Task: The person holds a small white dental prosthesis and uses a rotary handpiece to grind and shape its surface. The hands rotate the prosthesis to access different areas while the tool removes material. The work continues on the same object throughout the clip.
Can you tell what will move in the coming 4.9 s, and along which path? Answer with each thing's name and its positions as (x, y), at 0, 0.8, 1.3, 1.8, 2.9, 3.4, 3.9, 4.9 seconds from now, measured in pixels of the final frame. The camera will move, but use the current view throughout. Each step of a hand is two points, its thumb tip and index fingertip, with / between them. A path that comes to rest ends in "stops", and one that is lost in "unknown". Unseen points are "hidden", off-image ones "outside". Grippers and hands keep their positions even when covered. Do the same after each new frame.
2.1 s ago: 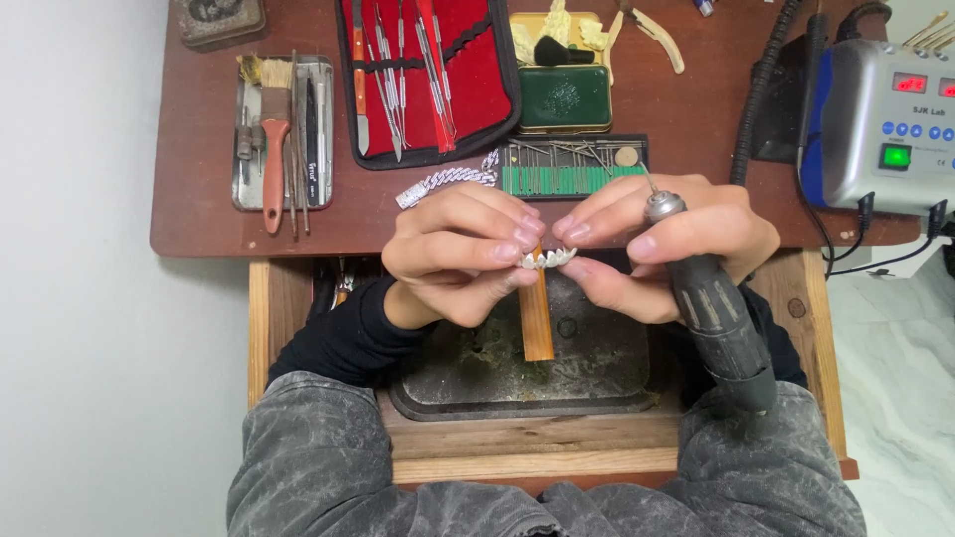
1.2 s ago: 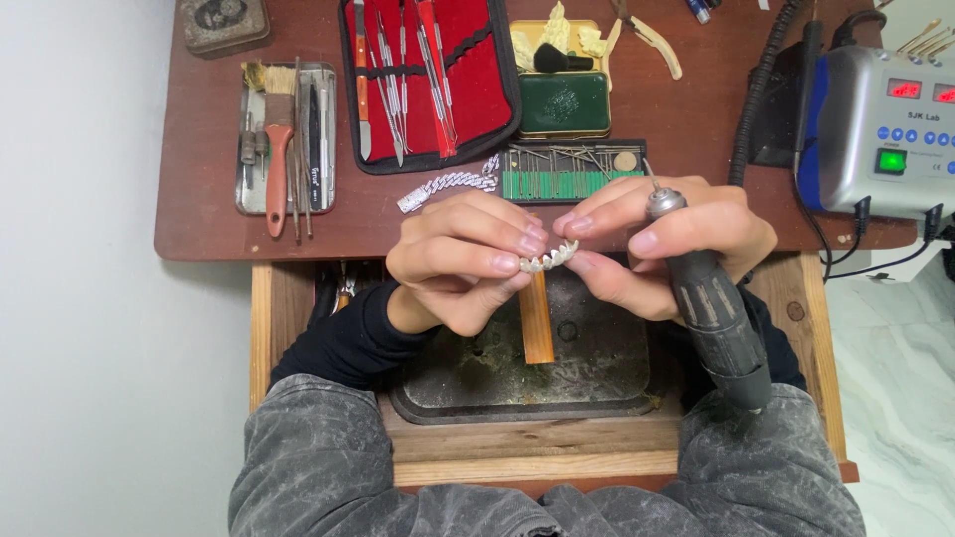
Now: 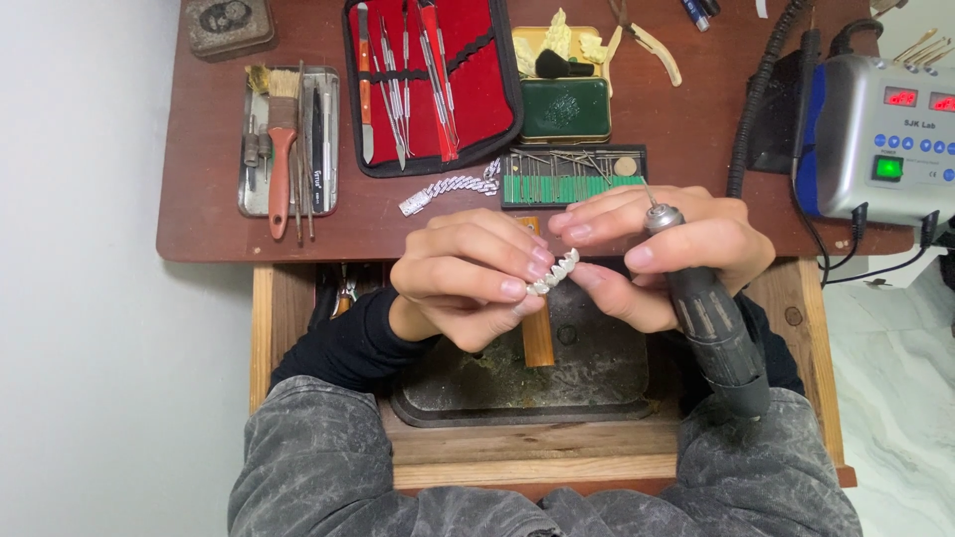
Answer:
small white dental prosthesis: (555, 274) (555, 287) (553, 295) (552, 299) (552, 301) (555, 305) stops
black rotary handpiece: (709, 315) (711, 332) (710, 338) (711, 343) (713, 348) (715, 354) (714, 354) (695, 346)
left hand: (543, 295)/(520, 292) (538, 305)/(516, 298) (548, 325)/(515, 303) (547, 319)/(516, 305) (542, 313)/(513, 302) (544, 315)/(516, 307) (552, 335)/(522, 317) (559, 355)/(530, 336)
right hand: (573, 282)/(632, 257) (579, 293)/(646, 282) (579, 305)/(643, 287) (579, 309)/(645, 291) (576, 315)/(653, 303) (581, 318)/(664, 314) (584, 322)/(661, 315) (566, 305)/(618, 293)

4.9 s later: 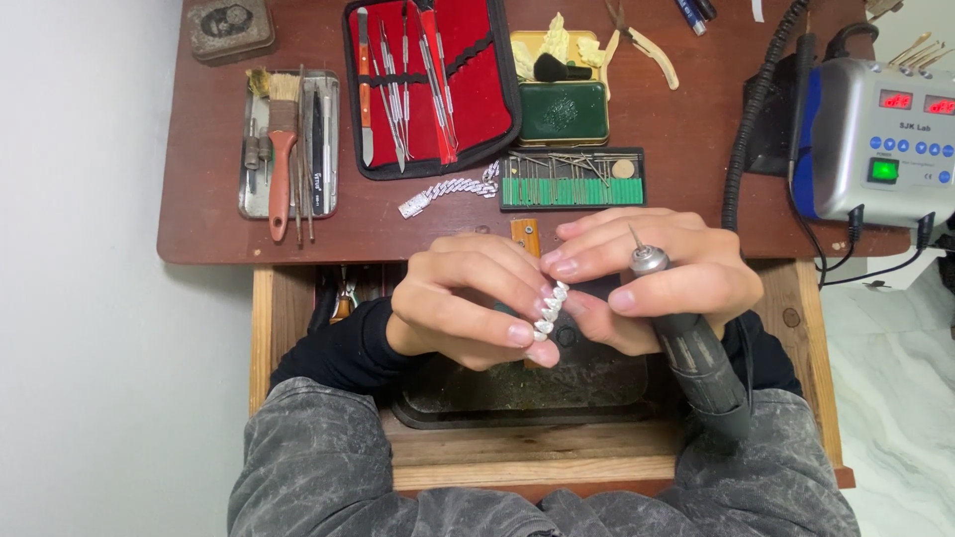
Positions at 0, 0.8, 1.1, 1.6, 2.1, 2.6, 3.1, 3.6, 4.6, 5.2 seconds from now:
small white dental prosthesis: (551, 310) (553, 277) (538, 235) (543, 217) (536, 239) (540, 237) (551, 248) (540, 246) (534, 271) (538, 272)
black rotary handpiece: (691, 346) (704, 335) (701, 305) (675, 322) (687, 307) (699, 299) (708, 305) stops
left hand: (556, 356)/(528, 337) (538, 296)/(517, 278) (538, 269)/(509, 262) (539, 253)/(514, 250) (527, 265)/(507, 253) (510, 237)/(500, 226) (520, 255)/(515, 243) (538, 257)/(501, 229) (552, 293)/(512, 275) (552, 284)/(519, 280)
right hand: (564, 306)/(615, 293) (580, 292)/(645, 282) (576, 256)/(645, 229) (546, 267)/(603, 251) (561, 262)/(627, 231) (564, 258)/(634, 225) (568, 269)/(650, 237) (562, 265)/(637, 236) (560, 281)/(626, 249) (568, 280)/(628, 253)

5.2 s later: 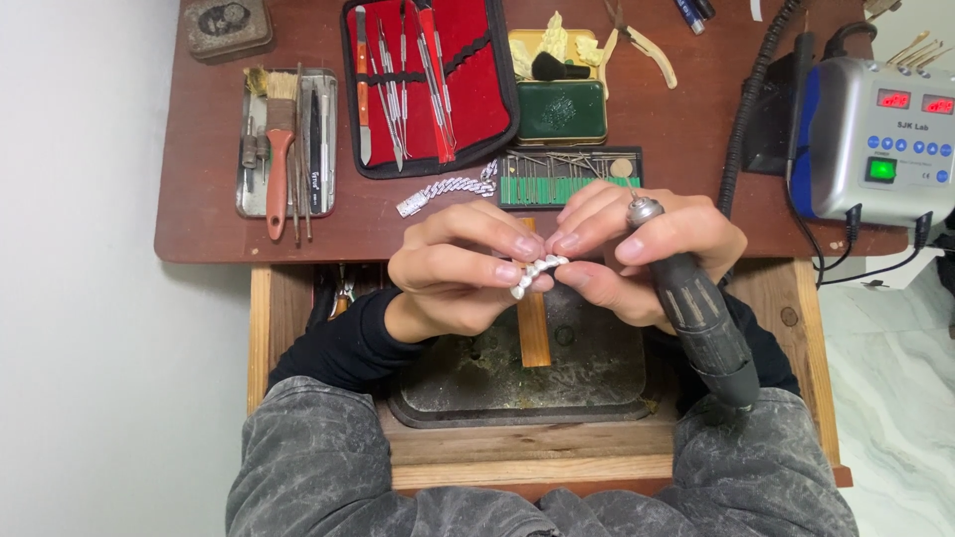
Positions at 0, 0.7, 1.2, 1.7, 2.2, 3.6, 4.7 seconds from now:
small white dental prosthesis: (534, 270) (535, 271) (538, 269) (542, 258) (555, 270) (563, 276) (533, 257)
black rotary handpiece: (697, 307) (693, 322) (695, 322) (695, 321) (690, 345) (729, 315) (770, 326)
left hand: (549, 282)/(515, 278) (543, 287)/(511, 267) (542, 287)/(515, 265) (541, 296)/(512, 276) (559, 298)/(529, 267) (537, 287)/(547, 271) (548, 285)/(505, 237)
right hand: (564, 279)/(624, 251) (558, 301)/(619, 272) (555, 291)/(624, 269) (560, 279)/(638, 271) (561, 302)/(653, 310) (598, 292)/(673, 275) (623, 296)/(627, 272)

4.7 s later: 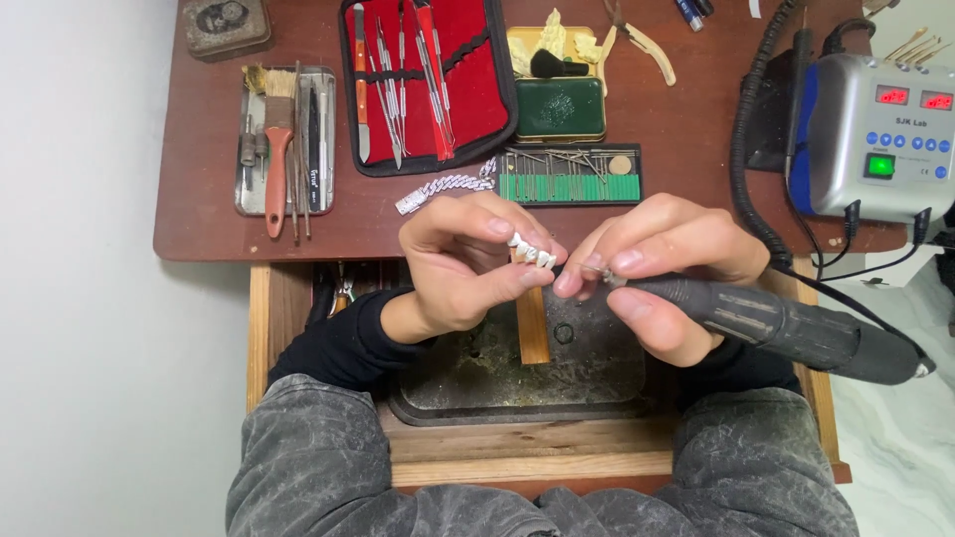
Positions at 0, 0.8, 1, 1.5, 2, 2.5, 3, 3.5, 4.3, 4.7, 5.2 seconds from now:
small white dental prosthesis: (531, 254) (538, 265) (534, 280) (539, 283) (539, 287) stops
black rotary handpiece: (768, 322) (761, 320) (756, 319) (741, 318) (735, 305) (732, 297) stops
left hand: (546, 282)/(503, 234) (560, 288)/(518, 236) (562, 299)/(520, 259) (566, 293)/(527, 258) (568, 294)/(533, 263) (568, 298)/(533, 268) stops
right hand: (621, 293)/(625, 268) (603, 304)/(627, 277) (603, 309)/(627, 277) (599, 309)/(631, 282) (596, 309)/(623, 279) (596, 308)/(622, 279) (597, 305)/(622, 276) stops

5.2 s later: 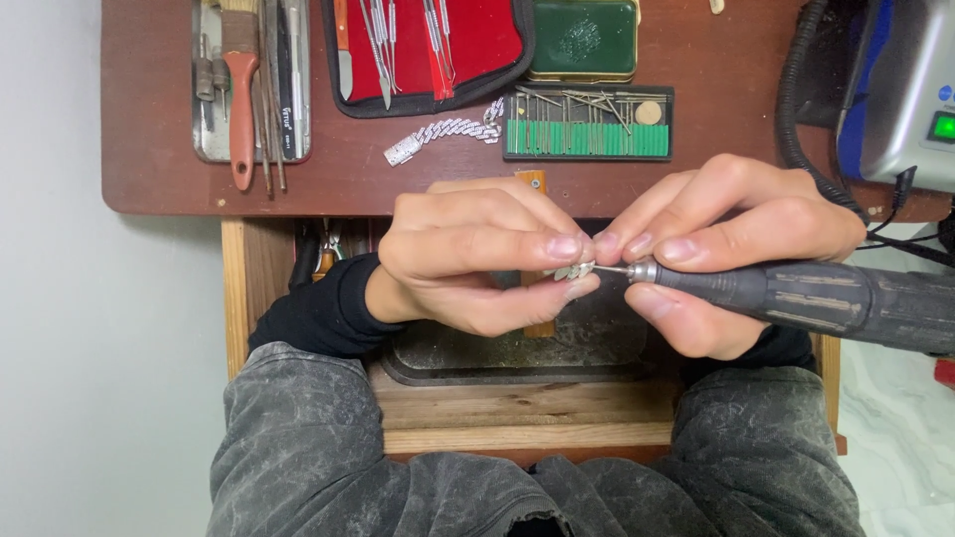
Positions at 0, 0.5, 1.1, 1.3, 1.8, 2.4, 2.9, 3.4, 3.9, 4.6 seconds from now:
black rotary handpiece: (812, 295) (811, 297) (810, 295) (810, 294) (812, 294) (812, 291) (804, 293) (792, 308) stops
left hand: (596, 276)/(572, 250) (597, 275)/(573, 249) (600, 278)/(571, 255) (598, 276)/(570, 253) (598, 281)/(568, 259) (597, 281)/(560, 264) (590, 274)/(557, 264) (589, 273)/(548, 267) stops
right hand: (637, 282)/(678, 255) (637, 284)/(674, 260) (634, 279)/(673, 258) (635, 280)/(676, 257) (639, 279)/(676, 259) (639, 275)/(677, 253) (645, 283)/(686, 252) (624, 287)/(672, 262) stops

